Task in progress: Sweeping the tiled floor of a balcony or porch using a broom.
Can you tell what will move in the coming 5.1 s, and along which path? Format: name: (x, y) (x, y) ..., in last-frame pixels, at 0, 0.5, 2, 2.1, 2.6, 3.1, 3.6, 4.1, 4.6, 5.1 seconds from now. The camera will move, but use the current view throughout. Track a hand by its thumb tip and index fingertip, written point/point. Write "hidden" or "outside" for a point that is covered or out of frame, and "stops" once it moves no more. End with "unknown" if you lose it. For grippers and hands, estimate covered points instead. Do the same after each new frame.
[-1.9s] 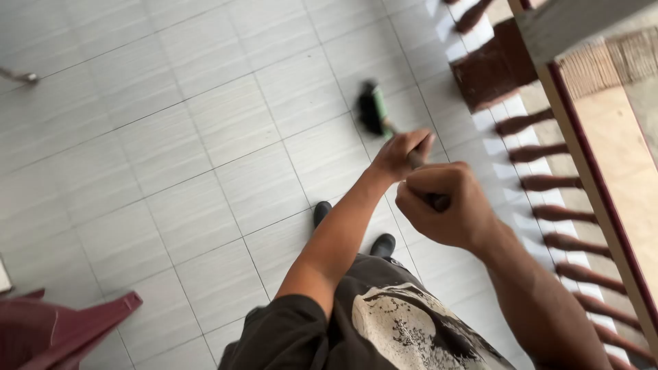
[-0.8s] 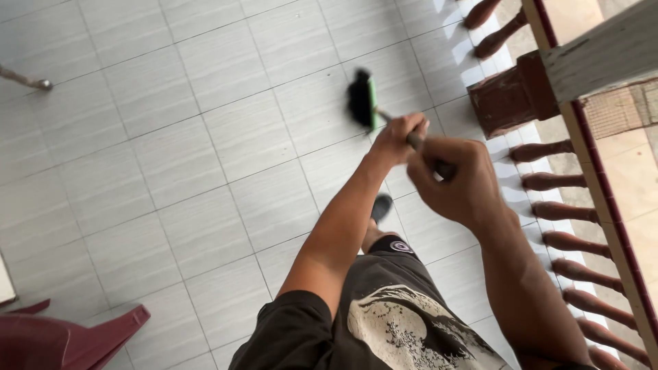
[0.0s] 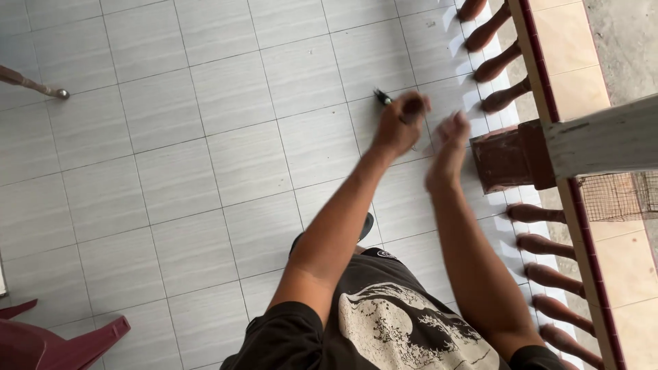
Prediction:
green broom with wooden handle: (399, 106) (305, 90) (292, 129) (287, 145) (434, 110) (326, 137) (448, 88) outside (511, 11) (426, 68)
left hand: (427, 104)/(426, 105) (398, 53)/(381, 75) (360, 151)/(346, 155) (344, 161)/(331, 166) (470, 137)/(452, 145) (382, 139)/(373, 153) (483, 105)/(468, 120) (557, 52)/(532, 62) (492, 60)/(473, 65) (393, 168)/(380, 149)
right hand: (462, 117)/(454, 116) outside (449, 83)/(430, 123) (380, 113)/(374, 130) (430, 145)/(452, 161) (451, 115)/(443, 124) (506, 92)/(511, 103) outside/(581, 22) outside/(460, 1) (368, 147)/(341, 158)

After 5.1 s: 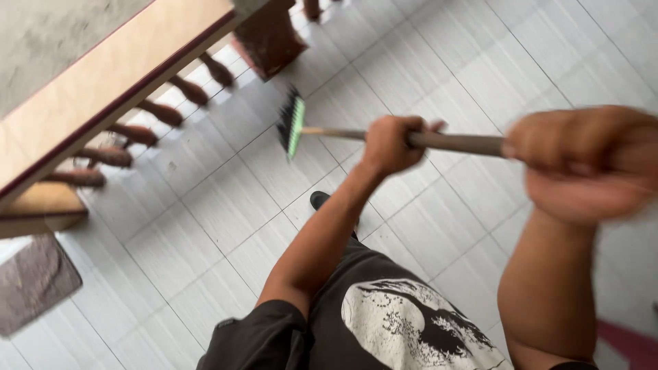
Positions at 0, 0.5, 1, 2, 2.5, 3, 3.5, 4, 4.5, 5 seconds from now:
green broom with wooden handle: (358, 135) (442, 214) (260, 111) (274, 38) (356, 37) (339, 96) (325, 12) (467, 66) (487, 31) outside
left hand: (442, 125)/(418, 146) (465, 235)/(465, 226) (316, 124)/(304, 135) (304, 49)/(303, 65) (439, 94)/(407, 106) (368, 141)/(363, 140) (369, 59)/(358, 61) (532, 127)/(509, 136) (502, 80)/(483, 84) (627, 46)/(622, 55)
right hand: (626, 137)/(592, 163) (502, 240)/(484, 268) (344, 137)/(339, 159) (249, 81)/(271, 91) (480, 97)/(467, 124) (359, 14)/(346, 78) (375, 48)/(353, 78) outside/(616, 97) (614, 25)/(573, 66) outside

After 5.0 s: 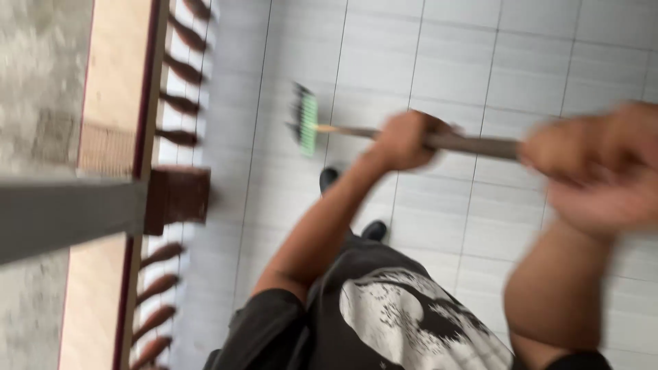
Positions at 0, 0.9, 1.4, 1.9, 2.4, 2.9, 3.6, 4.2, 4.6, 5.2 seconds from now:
green broom with wooden handle: (370, 134) (309, 14) outside outside outside outside outside outside outside outside
left hand: (444, 137)/(447, 138) (387, 22)/(389, 26) (413, 9)/(416, 12) outside outside outside outside outside outside outside
right hand: outside/(632, 168) outside outside outside outside outside outside outside outside outside

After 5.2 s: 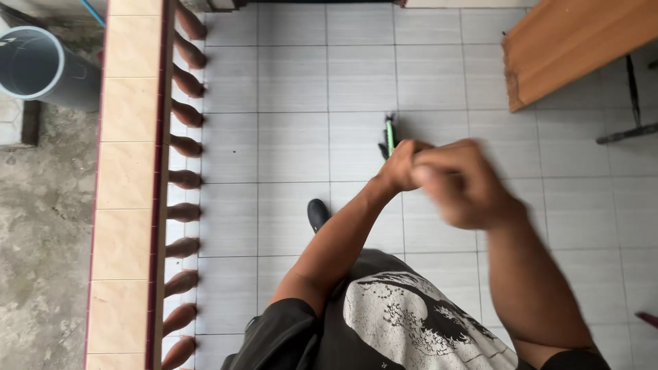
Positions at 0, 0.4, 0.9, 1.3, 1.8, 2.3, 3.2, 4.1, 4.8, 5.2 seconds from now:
green broom with wooden handle: (396, 151) (290, 125) (303, 69) (317, 37) outside outside outside outside outside outside
left hand: (444, 170)/(440, 160) (349, 125)/(340, 137) (383, 70)/(374, 93) (376, 51)/(371, 68) (364, 19)/(360, 31) outside outside outside outside outside
right hand: (424, 174)/(444, 188) (369, 106)/(375, 132) (464, 16)/(451, 70) outside/(379, 19) outside outside outside outside outside outside

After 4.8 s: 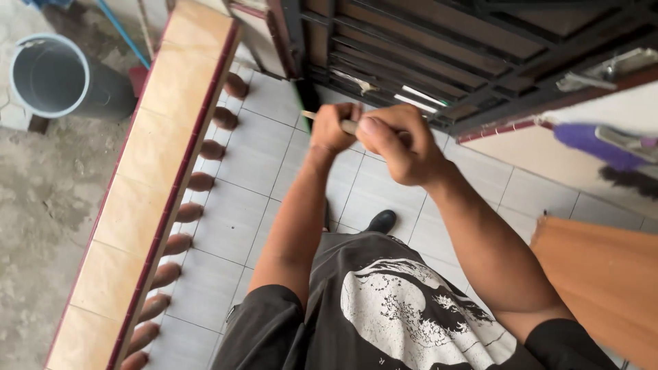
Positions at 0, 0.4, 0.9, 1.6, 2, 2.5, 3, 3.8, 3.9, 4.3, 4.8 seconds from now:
green broom with wooden handle: (317, 117) (273, 93) (274, 28) (235, 66) (224, 55) (223, 79) (269, 50) (239, 79) (216, 77) (244, 96) (199, 120)
left hand: (363, 108)/(355, 120) (361, 90)/(354, 100) (316, 29)/(313, 46) (282, 42)/(287, 61) (277, 35)/(284, 53) (267, 59)/(271, 76) (328, 8)/(332, 29) (290, 34)/(297, 55) (267, 49)/(274, 67) (290, 42)/(301, 65) (244, 84)/(249, 94)
right hand: (369, 122)/(393, 149) (329, 106)/(368, 125) (339, 26)/(356, 34) outside/(321, 11) (306, 42)/(338, 43) (281, 63)/(307, 74) outside outside (275, 31)/(306, 51) outside (247, 91)/(277, 99)

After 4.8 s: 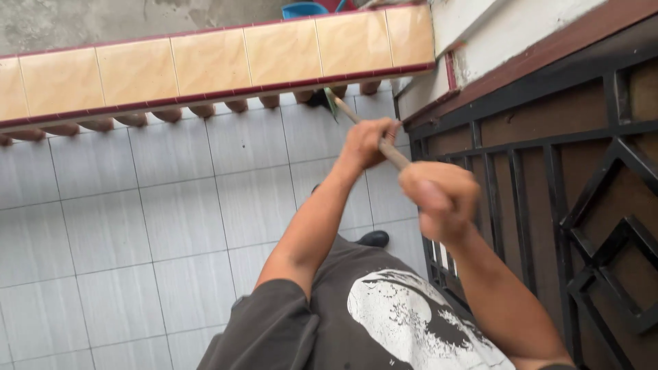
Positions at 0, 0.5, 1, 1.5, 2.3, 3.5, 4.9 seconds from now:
green broom with wooden handle: (356, 119) (349, 117) (358, 161) (334, 157) (312, 152) (146, 227) (133, 165)
left hand: (400, 128)/(392, 134) (397, 133)/(384, 143) (421, 166)/(412, 176) (412, 156)/(398, 173) (398, 152)/(381, 167) (246, 221)/(247, 226) (214, 160)/(209, 169)
right hand: (426, 182)/(429, 203) (438, 190)/(440, 215) (493, 171)/(487, 213) (550, 186)/(533, 216) (497, 240)/(506, 271) (163, 359)/outside (97, 259)/(122, 273)

